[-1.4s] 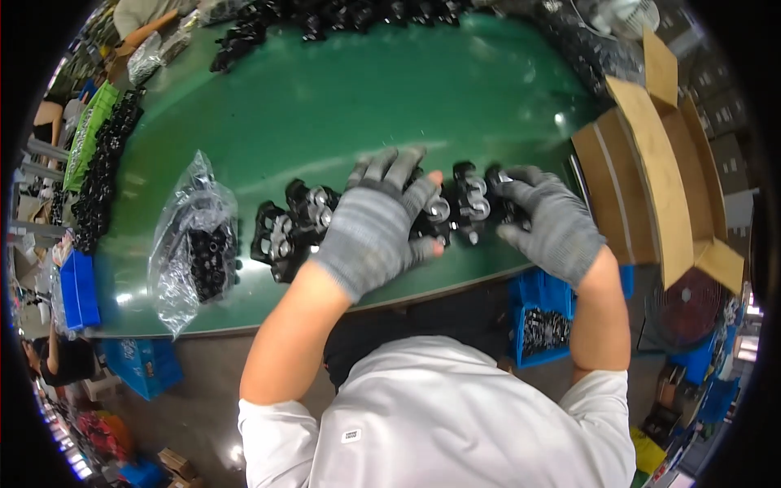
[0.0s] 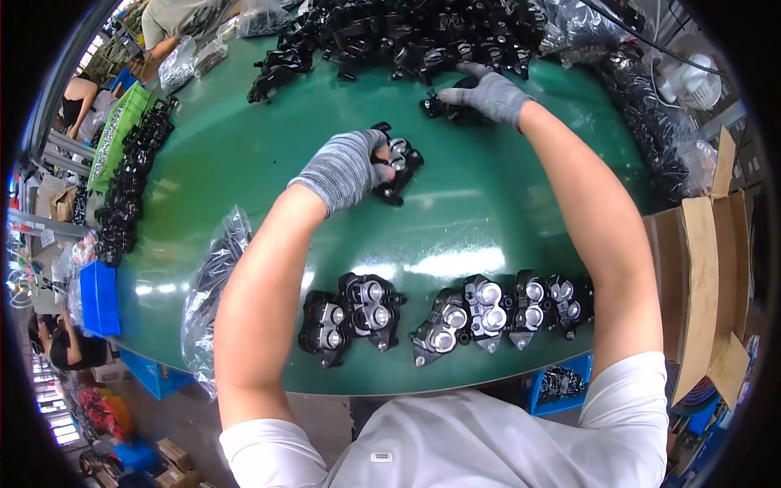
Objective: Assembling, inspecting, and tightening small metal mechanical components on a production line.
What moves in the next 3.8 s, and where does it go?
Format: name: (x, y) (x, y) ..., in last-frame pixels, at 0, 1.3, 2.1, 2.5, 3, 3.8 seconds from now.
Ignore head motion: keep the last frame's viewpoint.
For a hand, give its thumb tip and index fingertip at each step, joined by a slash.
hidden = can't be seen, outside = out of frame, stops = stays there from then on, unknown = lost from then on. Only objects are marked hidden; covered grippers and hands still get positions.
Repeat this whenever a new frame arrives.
black brake caliper: (397, 165) (463, 189) (482, 221) (537, 242) (543, 236) (552, 227)
black brake caliper: (449, 107) (408, 187) (443, 198) (504, 219) (535, 235) (535, 235)
black brake caliper: hidden (353, 114) (395, 211) (462, 223) (488, 228) (488, 228)
black brake caliper: hidden hidden hidden hidden (419, 65) (467, 232)
left hand: (387, 173)/(375, 159) (334, 129)/(325, 121) (401, 197)/(399, 156) (462, 211)/(451, 161) (358, 199)/(350, 184) (367, 137)/(358, 142)
right hand: (448, 96)/(462, 76) (394, 123)/(396, 93) (449, 224)/(423, 155) (513, 238)/(484, 162) (424, 70)/(429, 47) (436, 22)/(440, 12)

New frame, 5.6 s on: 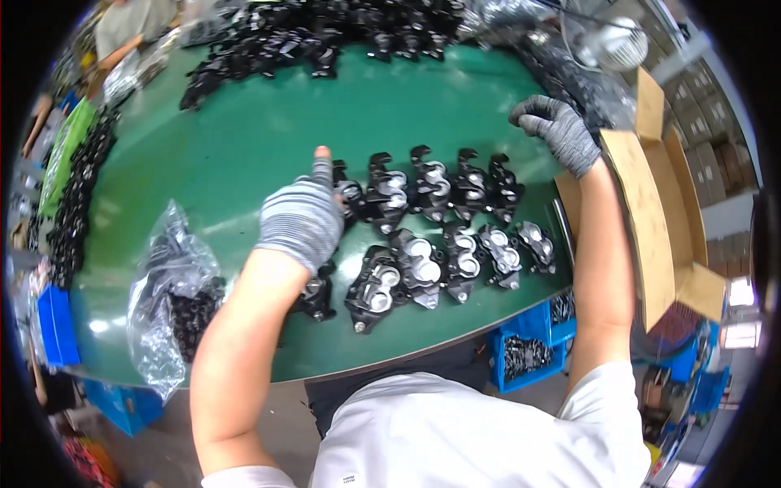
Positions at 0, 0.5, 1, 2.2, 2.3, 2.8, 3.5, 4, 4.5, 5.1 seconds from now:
black brake caliper: (272, 303) (272, 303) (272, 303) (272, 303) (272, 303) (272, 303) (294, 289) (257, 291) stops
black brake caliper: hidden hidden (320, 95) (268, 160) (239, 181) (262, 217) (247, 225) stops
black brake caliper: hidden hidden (343, 67) (315, 117) (286, 159) (294, 210) stops
left hand: (341, 196)/(319, 151) (283, 244)/(248, 183) (244, 263)/(222, 222) (261, 158)/(252, 134) (239, 175)/(226, 152) (263, 226)/(250, 194) (311, 297)/(270, 257) (281, 314)/(229, 280) (280, 316)/(215, 290) (268, 312)/(218, 297)
right hand: (525, 126)/(517, 122) (361, 68)/(362, 51) (333, 84)/(339, 73) (322, 122)/(322, 104) (300, 165)/(300, 144) (293, 190)/(292, 167) (334, 317)/(303, 279) (656, 358)/(712, 337) (684, 317)/(717, 304) (676, 263)/(671, 254)

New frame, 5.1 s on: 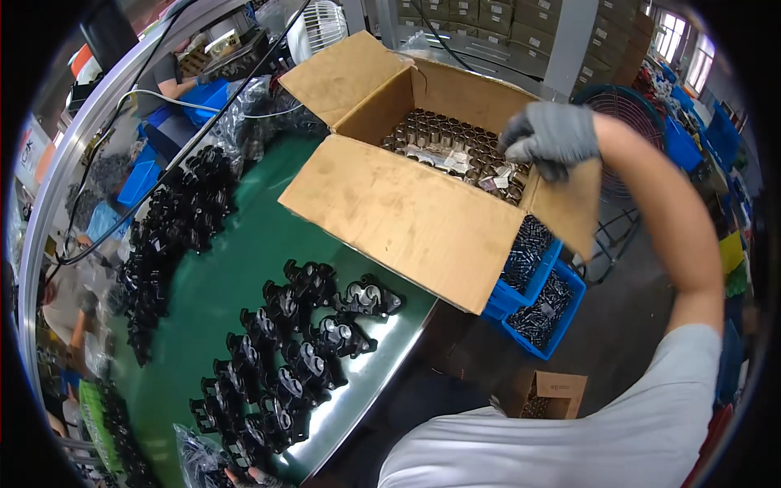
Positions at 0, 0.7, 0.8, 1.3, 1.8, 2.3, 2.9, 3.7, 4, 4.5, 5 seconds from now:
metal piston sleeve: hidden hidden hidden hidden hidden hidden (324, 419) hidden hidden hidden (241, 458)
left hand: (254, 462)/(227, 468) (266, 457)/(238, 463) (268, 457)/(240, 463) (261, 463)/(239, 466) (260, 457)/(221, 457) (267, 461)/(231, 461) (274, 464)/(233, 467) (272, 470)/(233, 469) (271, 468)/(232, 466) stops
right hand: (512, 150)/(509, 142) (94, 400)/(83, 373) (91, 431)/(78, 406) (278, 197)/(270, 177) (516, 122)/(489, 109) (349, 405)/(338, 411) (330, 412)/(315, 416) (246, 460)/(241, 454) (247, 458)/(241, 454) (250, 457)/(245, 449) (263, 419)/(248, 419)

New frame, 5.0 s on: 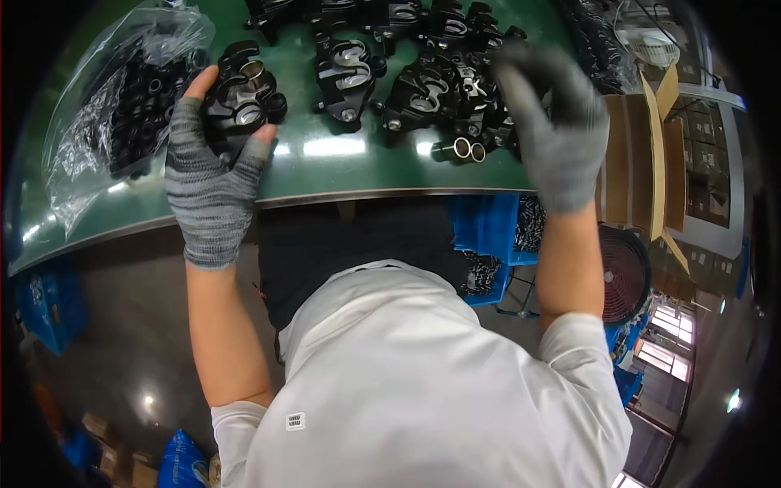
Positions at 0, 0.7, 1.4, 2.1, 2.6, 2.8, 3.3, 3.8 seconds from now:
metal piston sleeve: (477, 151) (312, 80) (226, 109) (229, 103) (220, 98) (223, 95) (229, 90) (236, 84)
left hand: (280, 128)/(229, 66) (285, 128)/(228, 67) (281, 129)/(215, 81) (282, 122)/(212, 80) (274, 116)/(211, 79) (276, 115)/(209, 75) (264, 117)/(214, 77) (253, 111)/(193, 75)
right hand: (498, 80)/(497, 56) (340, 100)/(331, 76) (243, 104)/(253, 84) (255, 105)/(257, 73) (273, 121)/(232, 74) (267, 123)/(233, 73) (271, 121)/(234, 93) (282, 118)/(262, 64)

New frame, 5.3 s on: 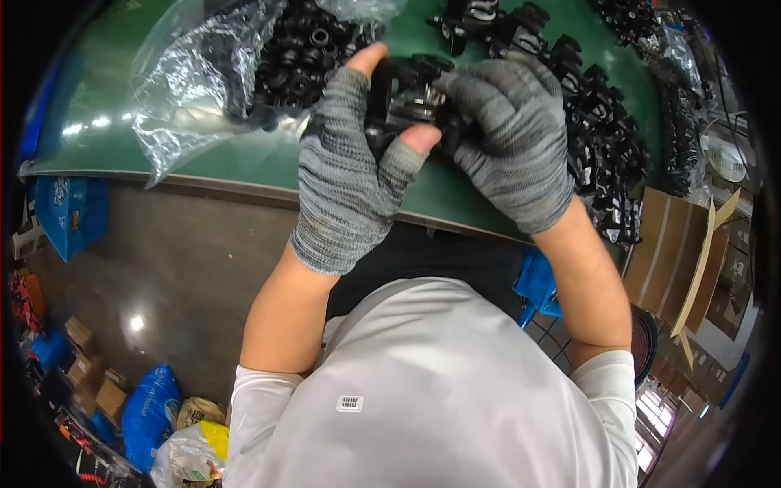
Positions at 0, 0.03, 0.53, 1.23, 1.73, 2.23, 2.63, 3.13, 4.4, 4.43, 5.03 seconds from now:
black brake caliper: (411, 104) (411, 104) (423, 104) (398, 153) (424, 184) (441, 187) (434, 185) (435, 192) (443, 190) (444, 189) (447, 207)
metal piston sleeve: hidden hidden hidden (428, 136) (448, 173) (461, 180) hidden hidden hidden hidden hidden
metal piston sleeve: (427, 101) (425, 104) (418, 133) (408, 169) (432, 205) (442, 210) hidden hidden hidden hidden hidden
steel rod tool: hidden hidden hidden (629, 236) (658, 295) (619, 289) (492, 269) (484, 236) (508, 295) (508, 289) (604, 247)
left hand: (440, 134)/(372, 53) (441, 134)/(373, 53) (438, 131)/(383, 53) (422, 196)/(377, 130) (449, 232)/(391, 176) (452, 238)/(399, 181) (447, 232)/(404, 181) (441, 236)/(408, 184) (449, 236)/(418, 180) (448, 236)/(417, 181) (446, 245)/(420, 192)
right hand: (448, 130)/(444, 84) (450, 131)/(445, 86) (451, 130)/(452, 97) (618, 256)/(631, 254) (687, 283)/(695, 265) unknown

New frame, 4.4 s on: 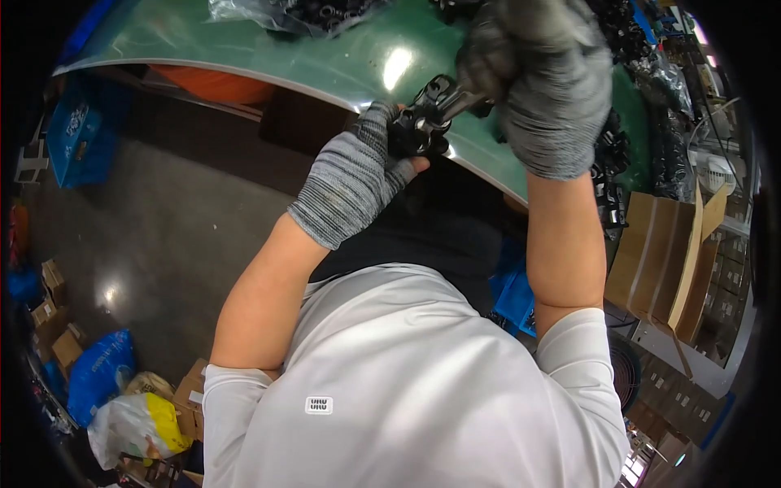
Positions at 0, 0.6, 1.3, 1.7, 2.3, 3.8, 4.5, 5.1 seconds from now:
black brake caliper: (423, 120) (425, 137) (446, 131) (383, 36) (383, 44) stops
black brake caliper: (497, 74) (497, 74) (497, 74) (497, 74) (506, 60) (464, 101) (465, 104) (473, 100)
metal piston sleeve: (556, 179) (556, 179) (556, 179) (556, 179) (556, 179) (528, 166) (527, 156) (527, 156)
steel rod tool: (464, 98) (544, 59) (654, 131) (655, 275) (612, 229) hidden hidden hidden
left hand: (423, 162)/(400, 108) (421, 173)/(401, 116) (448, 166)/(433, 107) (390, 64)/(353, 21) (486, 80)/(494, 24) (444, 138)/(463, 68) (457, 128)/(467, 60) (453, 132)/(477, 71)
right hand: outside/(488, 15) (516, 36)/(492, 54) (696, 145)/(649, 113) (645, 251)/(651, 258) (604, 237)/(619, 235) (526, 184)/(530, 166) (475, 83)/(471, 71) (538, 90)/(516, 68)

